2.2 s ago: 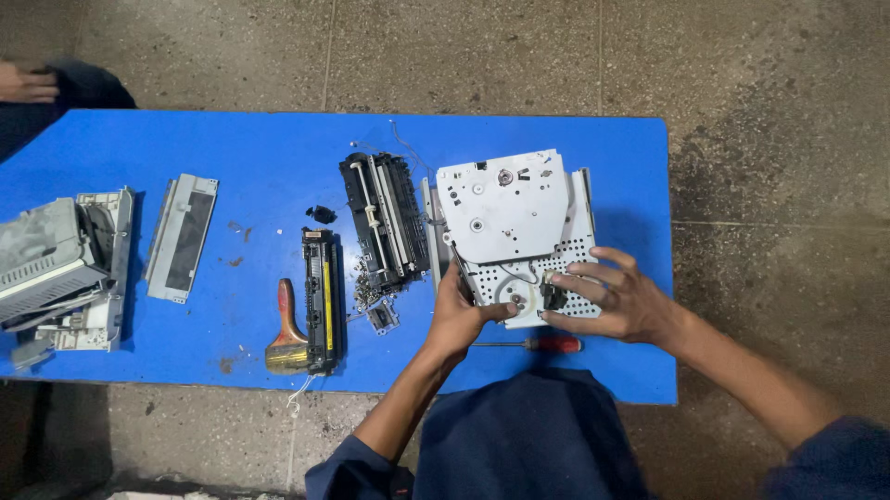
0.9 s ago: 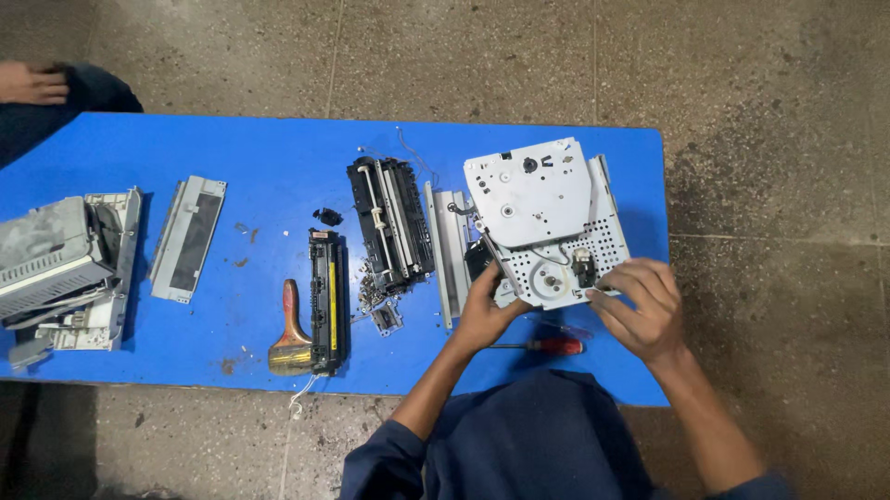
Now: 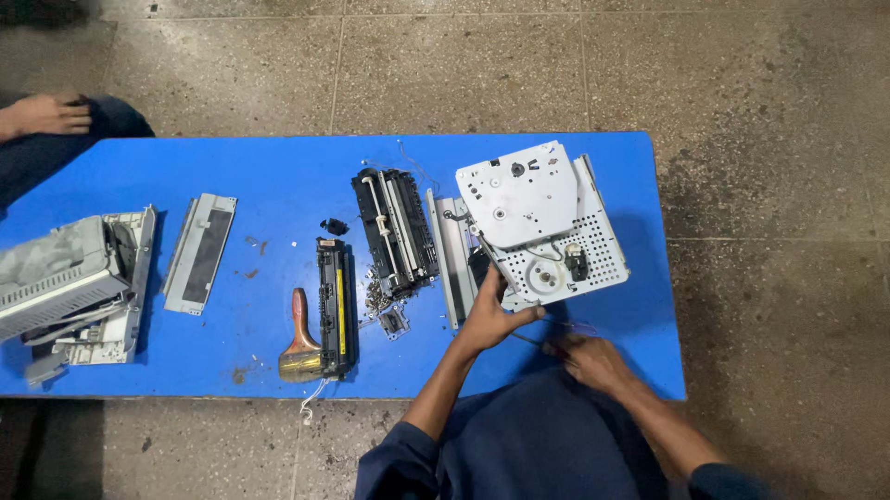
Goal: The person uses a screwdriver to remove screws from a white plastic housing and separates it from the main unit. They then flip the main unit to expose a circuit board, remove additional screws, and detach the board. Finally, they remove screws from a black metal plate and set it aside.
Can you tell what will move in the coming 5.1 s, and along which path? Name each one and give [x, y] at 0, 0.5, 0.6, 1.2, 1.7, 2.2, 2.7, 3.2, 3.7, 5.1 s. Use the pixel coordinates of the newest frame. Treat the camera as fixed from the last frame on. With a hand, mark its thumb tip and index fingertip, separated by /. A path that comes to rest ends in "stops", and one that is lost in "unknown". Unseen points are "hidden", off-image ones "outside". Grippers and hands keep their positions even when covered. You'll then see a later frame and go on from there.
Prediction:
red and white screwdriver: [556, 350] [680, 353] [731, 344] [609, 257] [596, 253] [562, 282] [563, 280] hidden hidden hidden
left hand: [543, 315]/[517, 250] [529, 320]/[504, 258] [534, 310]/[481, 238] [585, 342]/[570, 272] [580, 326]/[568, 269] [556, 303]/[535, 240] [555, 301]/[557, 280] [554, 303]/[556, 277] [560, 297]/[548, 278] [558, 290]/[564, 277]
right hand: [565, 362]/[548, 343] [694, 357]/[746, 315] [740, 356]/[806, 309] [594, 272]/[635, 240] [579, 271]/[616, 237] [595, 333]/[582, 304] [596, 298]/[581, 279] [578, 319]/[564, 307] [585, 313]/[578, 295] [600, 281]/[571, 265]

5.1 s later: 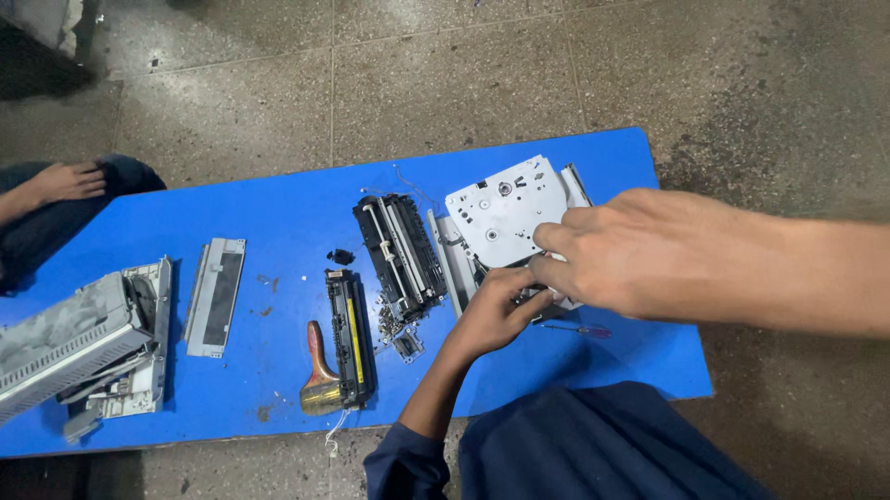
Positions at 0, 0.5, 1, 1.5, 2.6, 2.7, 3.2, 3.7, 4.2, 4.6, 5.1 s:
left hand: [556, 294]/[561, 280] [552, 295]/[557, 282] [553, 295]/[557, 285] [550, 316]/[561, 297] [555, 315]/[543, 290] [545, 314]/[545, 300] [556, 304]/[548, 275] [522, 303]/[524, 276] [513, 343]/[508, 341] [473, 299]/[469, 286] [517, 292]/[537, 261]
right hand: [590, 283]/[561, 270] [595, 279]/[558, 267] [605, 277]/[556, 268] [566, 316]/[589, 283] [558, 321]/[552, 290] [567, 310]/[531, 291] [573, 293]/[521, 281] [579, 271]/[550, 240] [562, 281]/[542, 220] [552, 283]/[534, 238] [540, 282]/[525, 235]

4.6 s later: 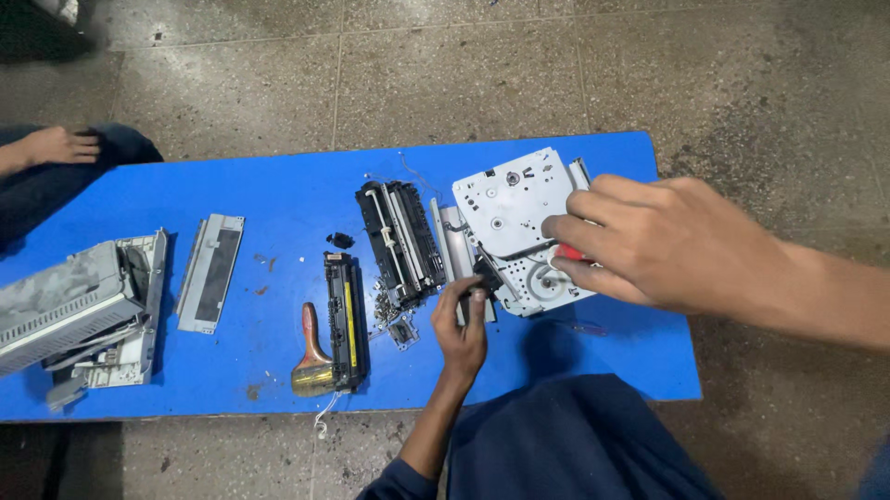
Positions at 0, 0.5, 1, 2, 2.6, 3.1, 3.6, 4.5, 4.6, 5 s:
red and white screwdriver: [567, 254] [563, 252] [563, 230] hidden hidden hidden hidden hidden hidden [535, 251]
left hand: [483, 290]/[480, 278] [530, 284]/[549, 256] [533, 281]/[554, 262] [539, 280]/[536, 263] [548, 288]/[537, 281] [543, 312]/[551, 298] [557, 293]/[546, 280] [566, 288]/[566, 278] [556, 276]/[560, 274] [554, 270]/[556, 272]
right hand: [571, 269]/[556, 225] [560, 268]/[548, 221] [560, 278]/[540, 231] [543, 301]/[549, 293] [564, 276]/[571, 253] [563, 325]/[556, 295] [573, 300]/[570, 290] [602, 309]/[535, 285] [612, 296]/[543, 282] [591, 287]/[544, 248]

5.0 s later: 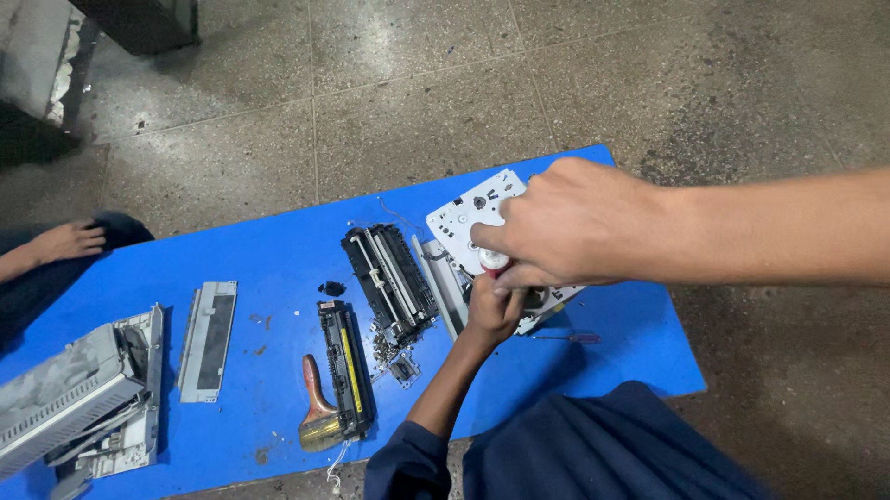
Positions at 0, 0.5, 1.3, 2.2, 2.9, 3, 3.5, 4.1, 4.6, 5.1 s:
red and white screwdriver: [494, 262] [488, 293] [642, 213] [537, 366] stops
white perforated side plate with gear cover: [480, 222] [480, 222] [480, 222] [480, 222] [507, 231] stops
left hand: [526, 278]/[529, 280] [535, 290]/[534, 264] [519, 267]/[533, 277] [450, 355]/[448, 364] [526, 315]/[519, 295] [524, 318]/[516, 299] [526, 310]/[519, 290] [497, 302]/[503, 297] [485, 301]/[492, 303] [492, 308]/[488, 278]
right hand: [548, 286]/[503, 259] [526, 325]/[452, 270] [690, 206]/[711, 175] [557, 356]/[561, 335] [548, 309]/[555, 288] [546, 307]/[555, 289] [542, 308]/[557, 288] [535, 315]/[583, 252] [534, 311]/[598, 249] [568, 304]/[595, 234]

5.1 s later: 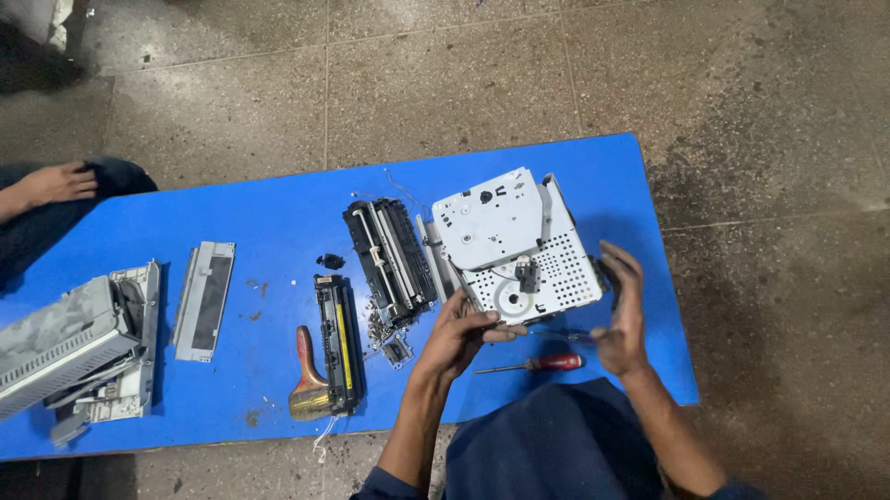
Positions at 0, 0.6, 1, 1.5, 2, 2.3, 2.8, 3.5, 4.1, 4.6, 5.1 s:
white perforated side plate with gear cover: [515, 244] [503, 240] [506, 256] [446, 310] [423, 336] [414, 361] [420, 369] [416, 370] [372, 360] [431, 386] [499, 413]
left hand: [490, 316]/[490, 281] [483, 319]/[481, 274] [441, 310]/[387, 265] [446, 349]/[360, 304] [441, 376]/[378, 310] [429, 379]/[439, 370] [442, 401]/[456, 394] [433, 390]/[449, 375] [399, 386]/[307, 381] [450, 419]/[355, 409] [473, 440]/[478, 418]
right hand: [572, 325]/[611, 253] [571, 269]/[573, 237] [580, 287]/[576, 254] [520, 344]/[523, 306] [476, 389]/[477, 346] [401, 462]/[401, 400] [405, 476]/[362, 415] [408, 480]/[355, 431] [440, 389]/[432, 361] [496, 424]/[486, 392] [563, 460]/[552, 391]

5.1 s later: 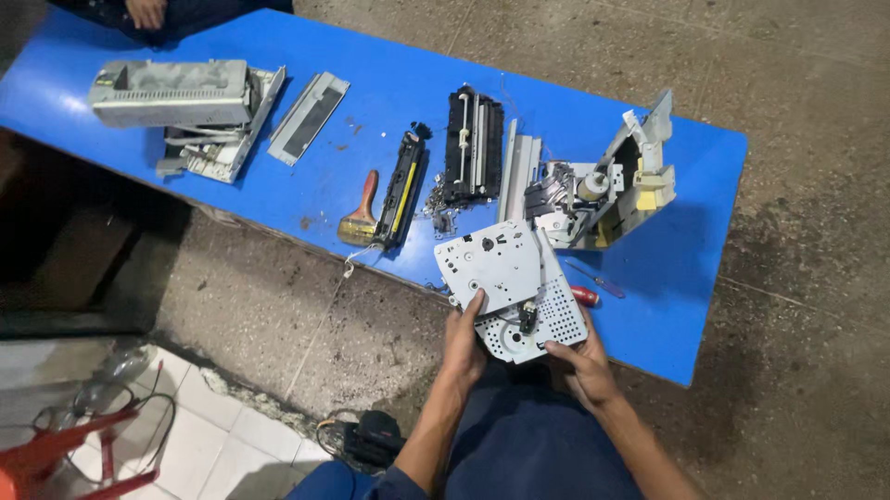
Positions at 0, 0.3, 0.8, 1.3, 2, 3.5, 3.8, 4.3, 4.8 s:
white perforated side plate with gear cover: [512, 289] [516, 312] [500, 299] [443, 259] [424, 249] [373, 185] [330, 207] [335, 207] [323, 189]
left hand: [480, 298]/[489, 293] [490, 324]/[495, 314] [480, 315]/[488, 305] [425, 276]/[435, 271] [411, 265]/[417, 262] [359, 203]/[372, 201] [308, 210]/[319, 208] [322, 203]/[320, 207] [334, 198]/[301, 174]
right hand: [547, 347]/[562, 299] [560, 361]/[596, 317] [516, 349]/[552, 334] [449, 319]/[479, 290] [455, 303]/[461, 272] [386, 212]/[389, 183] [410, 227]/[410, 214] [391, 247]/[392, 232] [430, 275]/[435, 257]

